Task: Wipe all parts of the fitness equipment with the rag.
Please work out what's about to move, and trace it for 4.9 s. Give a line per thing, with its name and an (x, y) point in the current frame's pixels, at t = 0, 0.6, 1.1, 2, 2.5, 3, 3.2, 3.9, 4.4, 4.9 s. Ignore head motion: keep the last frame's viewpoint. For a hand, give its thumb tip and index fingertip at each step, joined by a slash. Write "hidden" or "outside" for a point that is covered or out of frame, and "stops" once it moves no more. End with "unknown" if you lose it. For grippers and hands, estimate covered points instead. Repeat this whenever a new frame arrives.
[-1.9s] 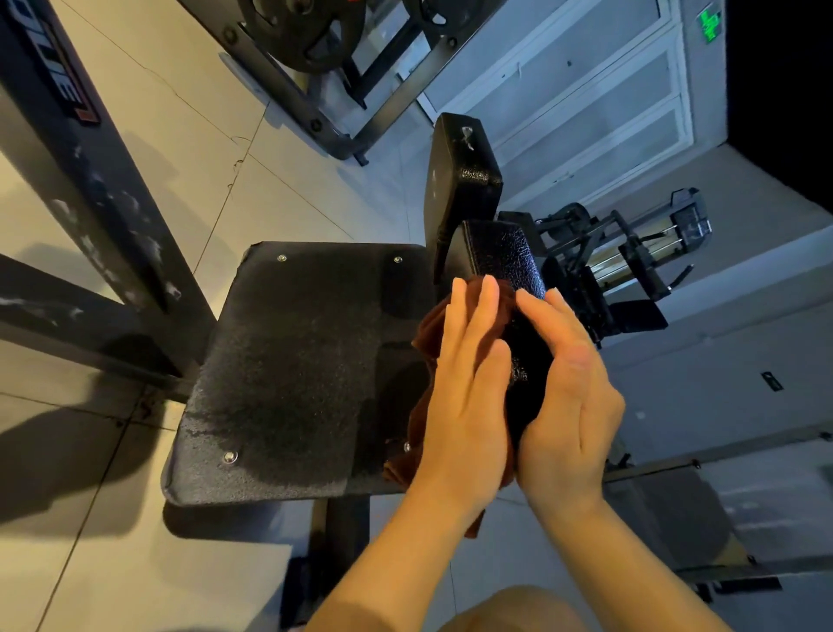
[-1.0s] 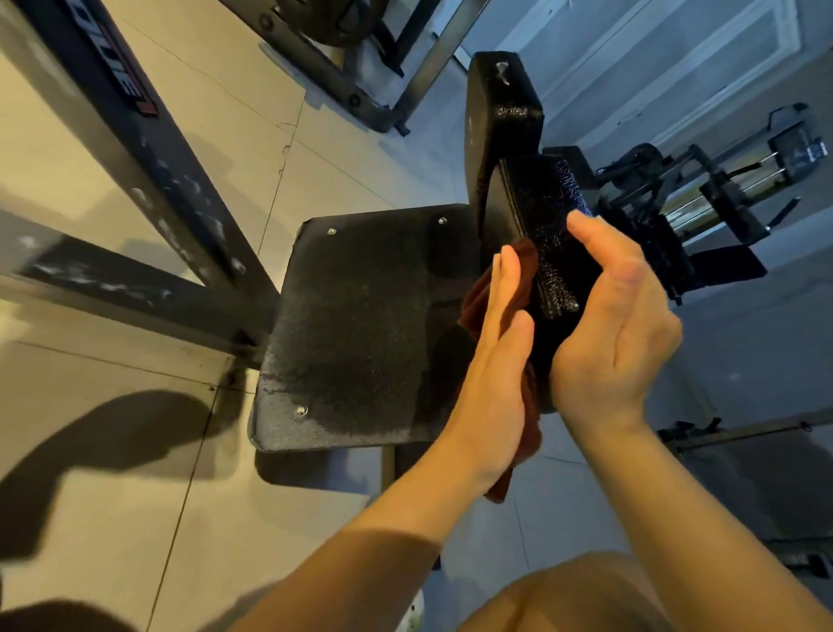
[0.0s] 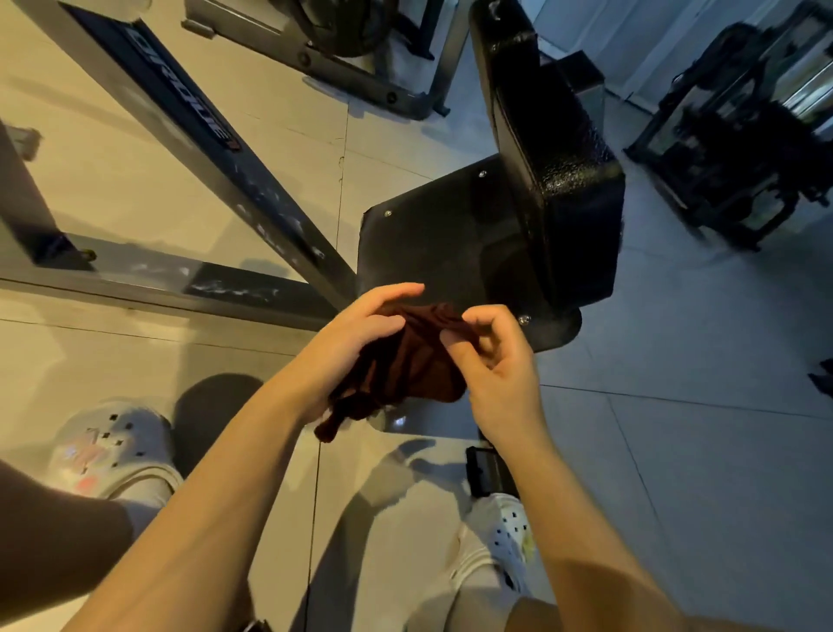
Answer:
dark reddish-brown rag: (406, 361) (432, 391) (404, 275) (400, 322) (391, 314) (401, 311) (385, 319) (397, 341) (406, 418) (385, 334)
left hand: (408, 316)/(431, 286) (478, 287)/(453, 296) (376, 151)/(400, 153) (309, 246)/(310, 233) (311, 221)/(326, 199) (310, 228)/(304, 223) (298, 247)/(288, 233) (315, 261)/(301, 272) (404, 319)/(412, 343) (380, 313)/(390, 307)
right hand: (444, 332)/(449, 324) (490, 290)/(464, 271) (498, 237)/(476, 203) (495, 310)/(504, 304) (508, 301)/(505, 283) (522, 293)/(516, 299) (521, 292)/(509, 296) (510, 313)/(495, 319) (411, 390)/(392, 377) (427, 352)/(421, 335)

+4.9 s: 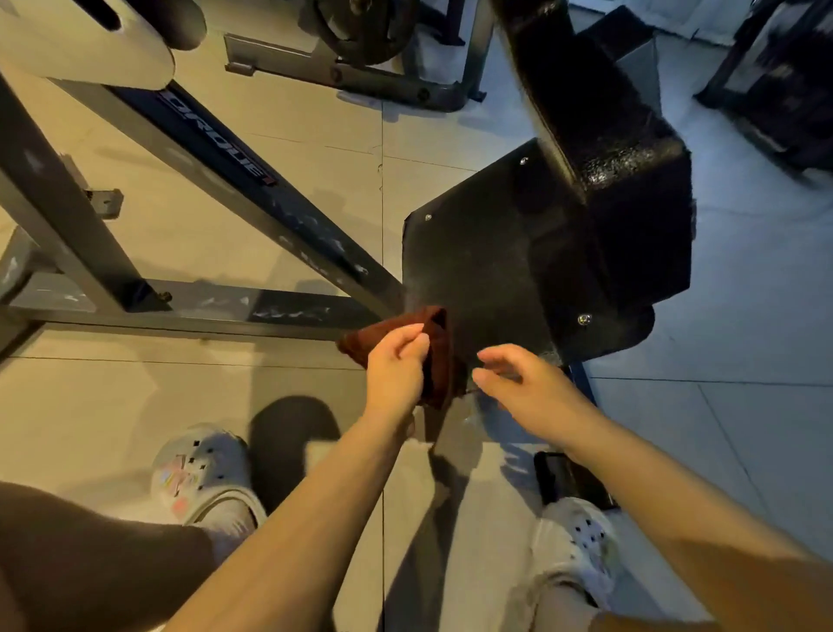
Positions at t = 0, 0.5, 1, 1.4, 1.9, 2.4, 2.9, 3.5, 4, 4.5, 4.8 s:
dark reddish-brown rag: (429, 352) (426, 351) (359, 301) (359, 302) (395, 379) (427, 402) (420, 420) (461, 321) (465, 330) (426, 329) (480, 292)
left hand: (422, 331)/(432, 324) (434, 304)/(445, 307) (397, 205)/(409, 212) (372, 185)/(396, 196) (294, 272)/(303, 271) (369, 363)/(384, 365) (388, 372)/(400, 371) (492, 338)/(481, 309) (514, 311)/(490, 282) (452, 296)/(440, 288) (530, 288)/(520, 257)
right hand: (475, 368)/(468, 349) (439, 342)/(436, 327) (359, 342)/(409, 296) (399, 338)/(407, 329) (499, 330)/(489, 328) (464, 345)/(467, 356) (442, 368)/(437, 372) (510, 315)/(504, 311) (546, 339)/(565, 314) (538, 371)/(555, 325) (533, 374)/(538, 332)

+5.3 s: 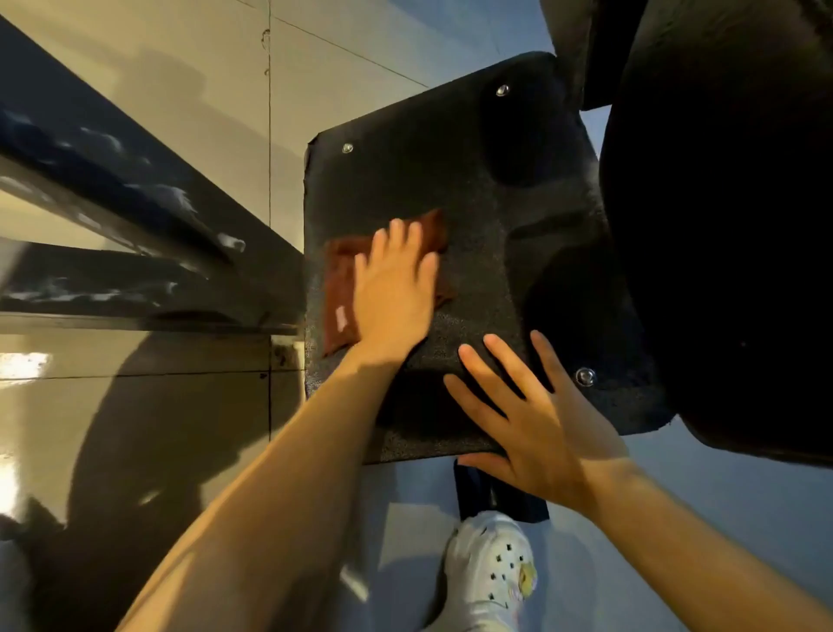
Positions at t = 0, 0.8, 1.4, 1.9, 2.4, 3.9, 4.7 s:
dark reddish-brown rag: (380, 278) (359, 268) (375, 261) (486, 257) (349, 305) (414, 401) (335, 363)
left hand: (424, 251)/(410, 217) (396, 237)/(383, 209) (419, 249)/(414, 210) (564, 294)/(568, 238) (387, 284)/(372, 252) (482, 389)/(468, 339) (373, 330)/(349, 300)
right hand: (468, 444)/(465, 372) (468, 449)/(463, 375) (470, 449)/(463, 373) (469, 445)/(464, 372) (465, 442)/(464, 372) (593, 510)/(599, 415) (526, 477)/(525, 388)

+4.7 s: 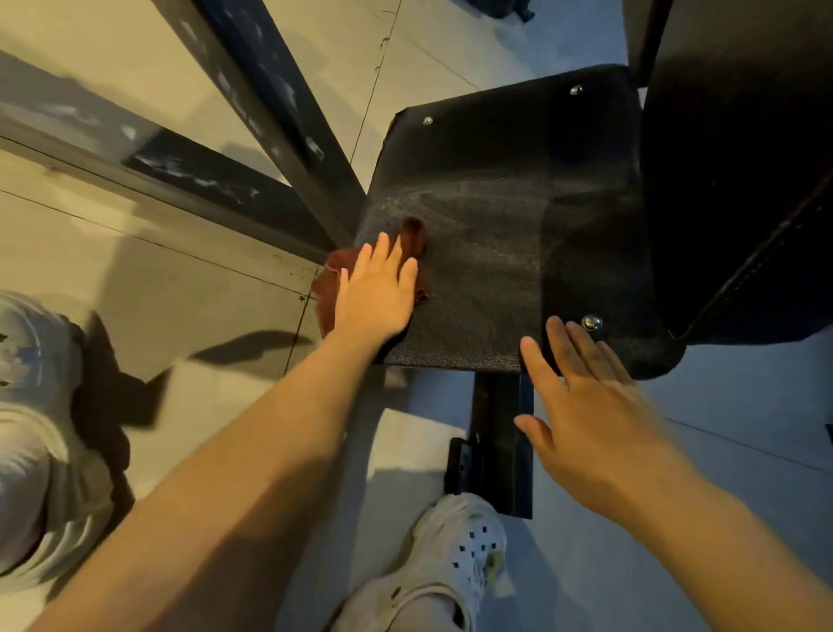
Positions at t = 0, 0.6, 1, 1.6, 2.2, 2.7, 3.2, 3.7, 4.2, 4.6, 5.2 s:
dark reddish-brown rag: (368, 280) (450, 334) (425, 305) (553, 322) (565, 355) (480, 307) (445, 248) (407, 215) (560, 228) (404, 263) (434, 304)
left hand: (408, 256)/(395, 232) (511, 346)/(505, 302) (467, 302)/(454, 263) (624, 336)/(612, 294) (559, 297)/(576, 283) (390, 319)/(394, 293) (371, 320)/(340, 287) (375, 334)/(334, 301) (335, 354)/(315, 323) (316, 339)/(299, 303) (316, 395)/(304, 354)
right hand: (512, 394)/(530, 311) (558, 422)/(574, 335) (601, 490)/(605, 405) (649, 520)/(674, 431) (603, 411)/(613, 343) (454, 308)/(501, 250) (410, 259)/(425, 213) (364, 233)/(364, 195) (514, 228)/(549, 183) (390, 279)/(393, 233) (394, 323)/(402, 275)

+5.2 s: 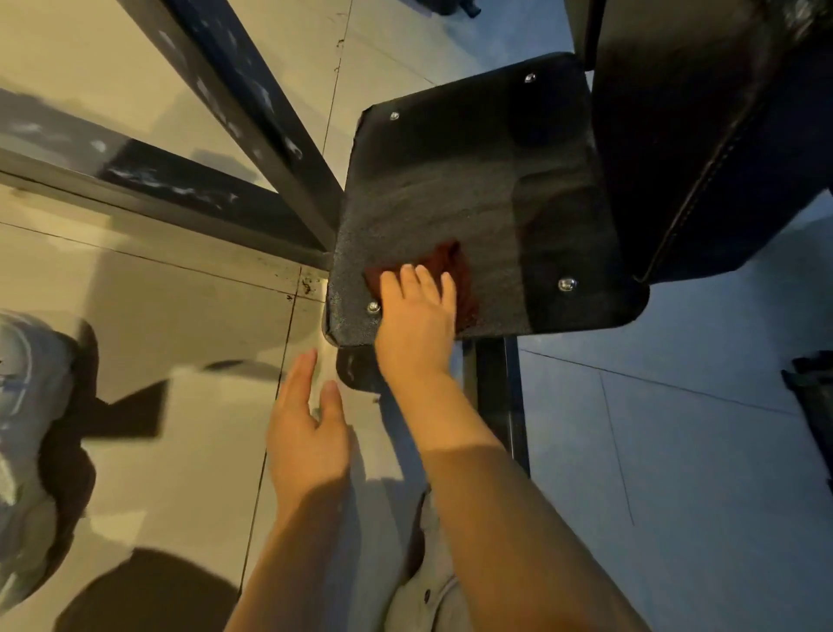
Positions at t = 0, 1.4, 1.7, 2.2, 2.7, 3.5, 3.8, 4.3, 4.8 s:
dark reddish-brown rag: (423, 284) (576, 309) (510, 296) (443, 284) (414, 235) (388, 250) (349, 293) (187, 388) hidden
left hand: (323, 378)/(307, 342) (377, 340)/(353, 303) (345, 347)/(334, 306) (338, 330)/(324, 294) (346, 349)/(333, 316) (280, 281)/(268, 252) (307, 225)/(321, 265) (351, 275)/(321, 266) unknown
right hand: (388, 305)/(390, 260) (547, 326)/(553, 278) (470, 324)/(466, 290) (422, 313)/(414, 260) (386, 251)/(376, 220) (370, 270)/(354, 243) (358, 332)/(337, 280) (261, 493)/(192, 395) unknown

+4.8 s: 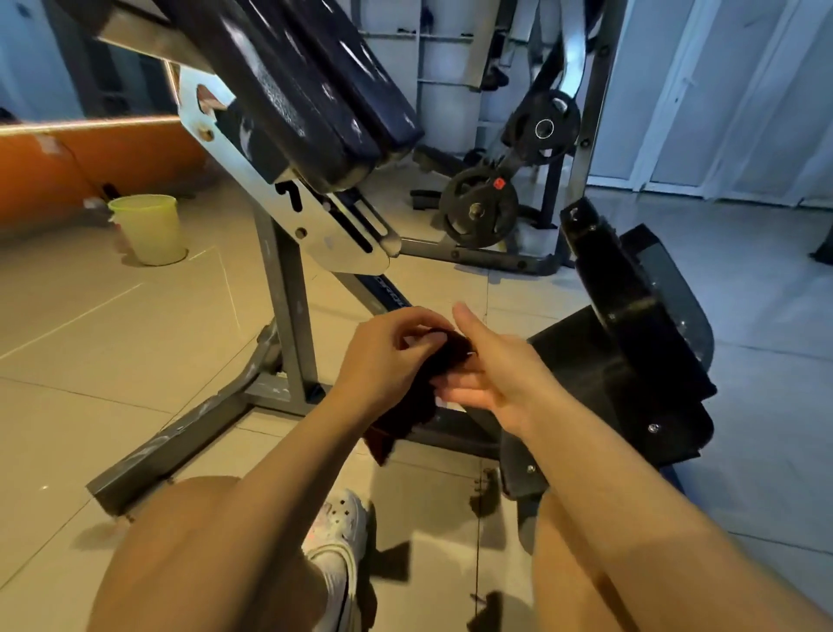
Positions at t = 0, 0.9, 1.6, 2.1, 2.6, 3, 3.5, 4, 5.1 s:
dark reddish-brown rag: (416, 391) (404, 332) (427, 357) (461, 355) (449, 359) (451, 361) (468, 378) (405, 311) (435, 344)
left hand: (446, 327)/(459, 322) (408, 284)/(420, 275) (435, 320)/(443, 311) (429, 351)/(435, 339) (397, 336)/(387, 317) (397, 332)/(392, 313) (393, 332)/(393, 311) (377, 321)/(382, 301) (368, 282)/(375, 251)
right hand: (448, 309)/(442, 335) (417, 315)/(418, 285) (445, 342)/(440, 331) (472, 322)/(465, 318) (444, 341)/(453, 331) (443, 345)/(449, 342) (449, 378)/(460, 361) (379, 304)/(382, 281) (419, 317)/(425, 313)

